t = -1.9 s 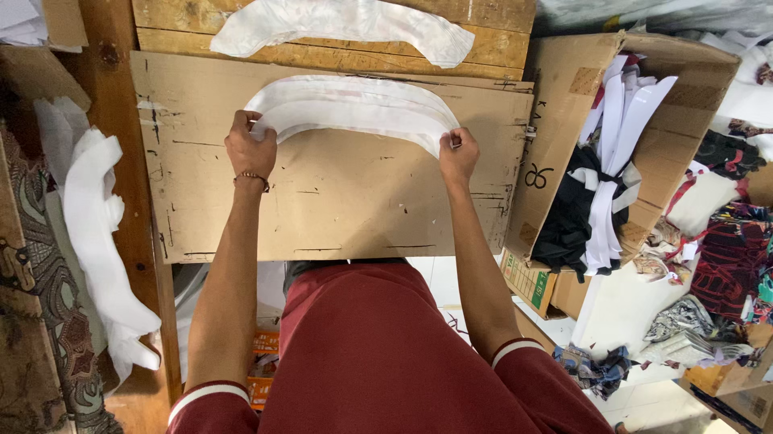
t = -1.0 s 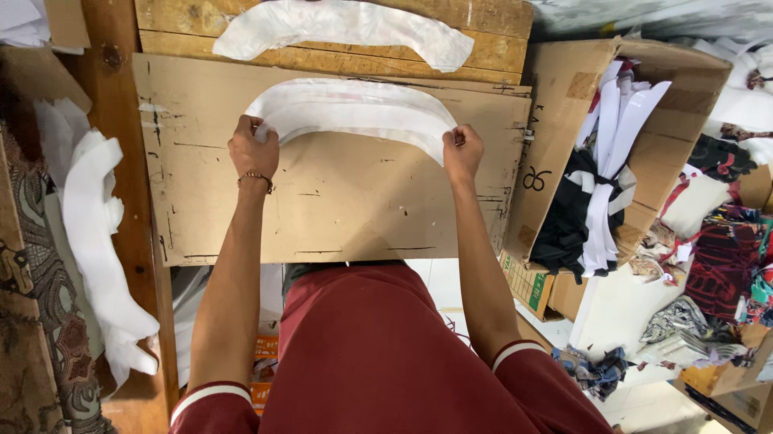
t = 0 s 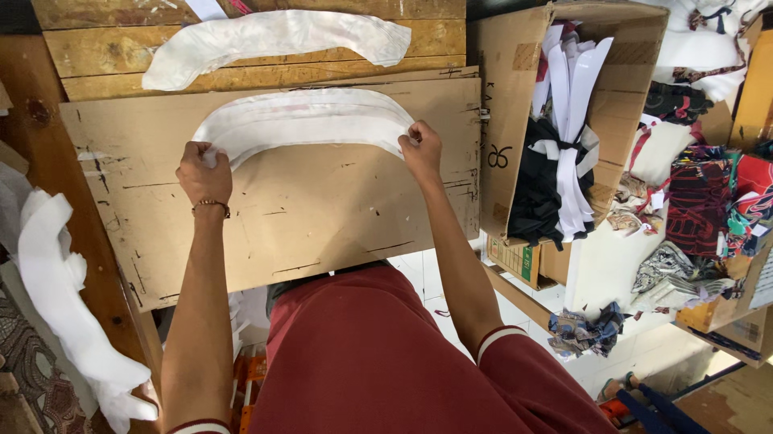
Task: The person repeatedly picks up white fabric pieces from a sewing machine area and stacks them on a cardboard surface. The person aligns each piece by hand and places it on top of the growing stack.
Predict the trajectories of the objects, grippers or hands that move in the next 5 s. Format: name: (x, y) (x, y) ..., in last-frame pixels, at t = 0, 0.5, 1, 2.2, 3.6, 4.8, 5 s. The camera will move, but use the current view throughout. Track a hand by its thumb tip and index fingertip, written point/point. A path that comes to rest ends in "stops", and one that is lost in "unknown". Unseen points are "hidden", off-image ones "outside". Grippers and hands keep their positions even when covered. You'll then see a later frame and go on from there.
curved white interfacing strip: (312, 131) (308, 130) (302, 133) (296, 133) (287, 140) stops
left hand: (220, 152)/(211, 149) (217, 153)/(210, 150) (213, 156)/(204, 155) (206, 159)/(189, 160) (293, 182)/(273, 149) (279, 179)/(254, 149) (264, 176)/(234, 146)
right hand: (403, 138)/(408, 138) (396, 139)/(401, 133) (396, 143)/(400, 136) (413, 144)/(416, 142) (324, 178)/(319, 147) (336, 177)/(341, 152) (328, 165)/(334, 142)

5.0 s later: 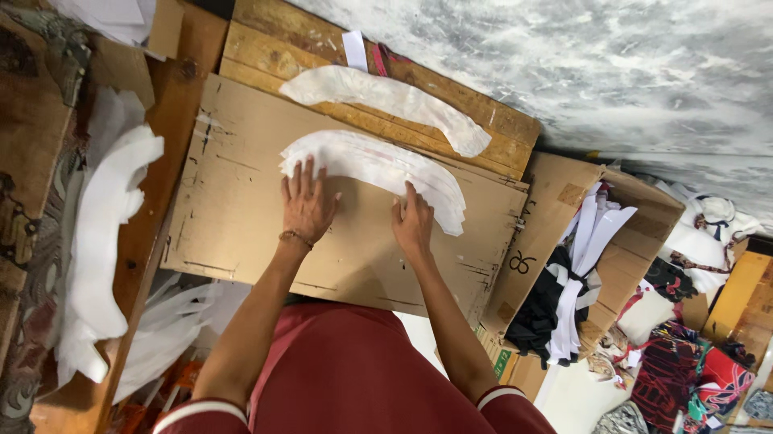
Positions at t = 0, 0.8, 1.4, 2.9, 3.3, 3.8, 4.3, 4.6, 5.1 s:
curved pale printed fabric piece: (389, 95) (364, 82) (387, 104) (397, 280) (383, 280) (373, 232) (390, 157) (394, 152) (389, 156)
left hand: (337, 196)/(321, 164) (258, 87)/(249, 79) (261, 91)/(264, 93) (290, 272)/(288, 264) (258, 292)/(260, 281) (261, 222)/(268, 222) (299, 145)/(290, 144) (303, 142)/(295, 140) (304, 154)/(299, 150)
right hand: (395, 201)/(406, 183) (355, 227)/(356, 217) (319, 196)/(319, 185) (441, 263)/(442, 255) (456, 267)/(461, 256) (446, 239)/(449, 222) (458, 178)/(462, 164) (459, 175)/(463, 163) (451, 180)/(454, 172)

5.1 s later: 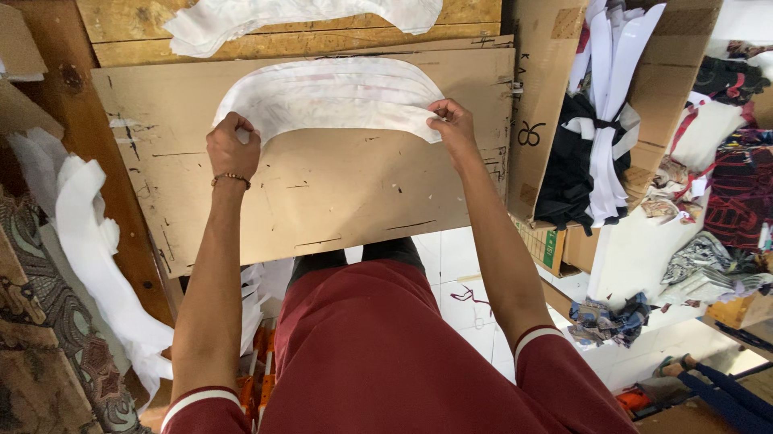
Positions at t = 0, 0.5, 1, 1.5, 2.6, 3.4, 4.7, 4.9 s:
curved pale printed fabric piece: (341, 113) (346, 117) (348, 116) (355, 116) (385, 90) stops
curved white interfacing strip: (92, 265) (92, 265) (92, 265) (92, 265) (74, 252) (27, 256) (465, 159) (451, 147)
left hand: (256, 132)/(247, 130) (261, 137)/(252, 135) (261, 140)/(250, 137) (242, 139)/(234, 135) (105, 234)/(95, 237) (46, 280)/(57, 277) (408, 188)/(397, 178) (382, 174)/(372, 175)
right hand: (427, 122)/(429, 112) (436, 125)/(436, 121) (433, 134)/(435, 127) (442, 149)/(447, 142) (419, 166)/(423, 159) (286, 184)/(279, 176) (480, 168)/(485, 169) (480, 159)/(481, 157)

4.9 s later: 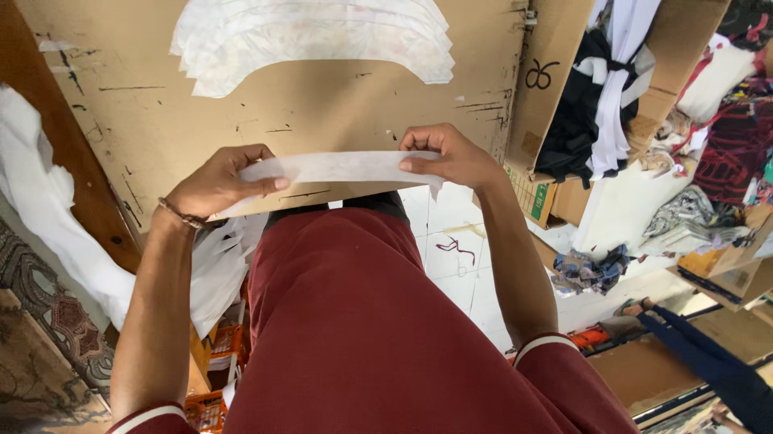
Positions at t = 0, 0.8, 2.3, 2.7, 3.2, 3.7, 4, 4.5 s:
curved white interfacing strip: (341, 166) (324, 63) (326, 57) (325, 51) (313, 45) (312, 43) (284, 56) (284, 56)
left hand: (286, 183)/(279, 182) (238, 72)/(239, 76) (230, 81)/(226, 74) (217, 90)/(205, 78) (214, 81)/(201, 72) (203, 83)/(184, 71) (155, 111)/(141, 105) outside
right hand: (400, 167)/(404, 164) (416, 83)/(417, 79) (429, 79)/(430, 70) (439, 77)/(439, 69) (445, 79)/(444, 73) (443, 72)/(447, 66) (460, 79)/(470, 75) (412, 182)/(418, 180)

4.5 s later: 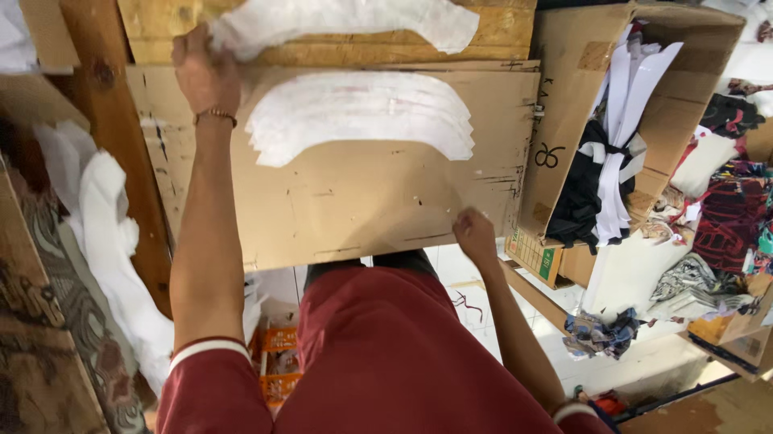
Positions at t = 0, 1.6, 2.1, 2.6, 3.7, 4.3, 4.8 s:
curved pale printed fabric piece: (344, 16) (364, 13) (552, 34) (353, 174) (352, 170) (374, 100) (376, 105)
left hand: (226, 52)/(211, 30) outside (520, 34)/(510, 38) (308, 108)/(312, 124) (222, 143)/(219, 156) (283, 94)/(279, 103) (289, 99)/(282, 109)
right hand: (457, 221)/(462, 220) (444, 196)/(448, 189) (506, 76)/(518, 53) (356, 220)/(344, 191) (442, 190)/(434, 184) (453, 118)/(453, 114) (450, 124)/(452, 121)

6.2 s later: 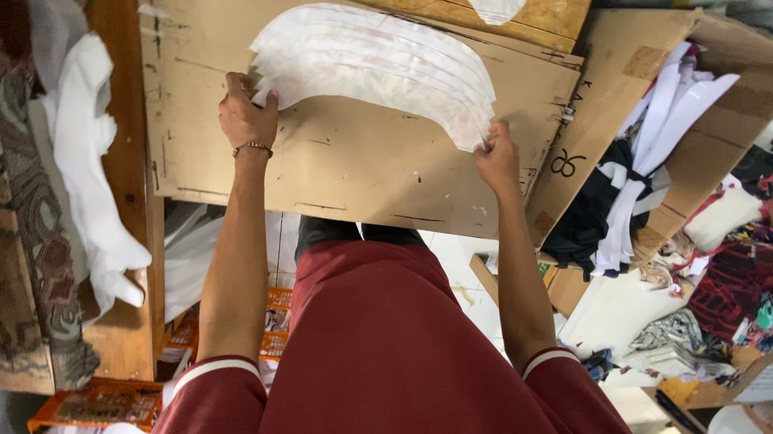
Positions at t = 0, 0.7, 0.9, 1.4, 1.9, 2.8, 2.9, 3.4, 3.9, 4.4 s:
curved white interfacing strip: (80, 163) (51, 164) (40, 171) outside hidden (391, 154) (409, 129) (417, 75) (412, 66) (408, 64)
left hand: (271, 95)/(247, 81) (81, 198)/(63, 201) (78, 202)/(74, 208) (29, 232)/(29, 225) outside (299, 144)/(304, 139) (312, 126)/(317, 123) (305, 66)/(304, 61) (299, 77)/(285, 61) (291, 77)/(278, 64)
right hand: (479, 147)/(491, 128) (411, 177)/(419, 160) (388, 175)/(393, 157) (280, 170)/(271, 149) outside (461, 165)/(467, 168) (473, 145)/(482, 148) (472, 98)/(478, 97) (479, 97)/(488, 89) (491, 107)/(496, 97)

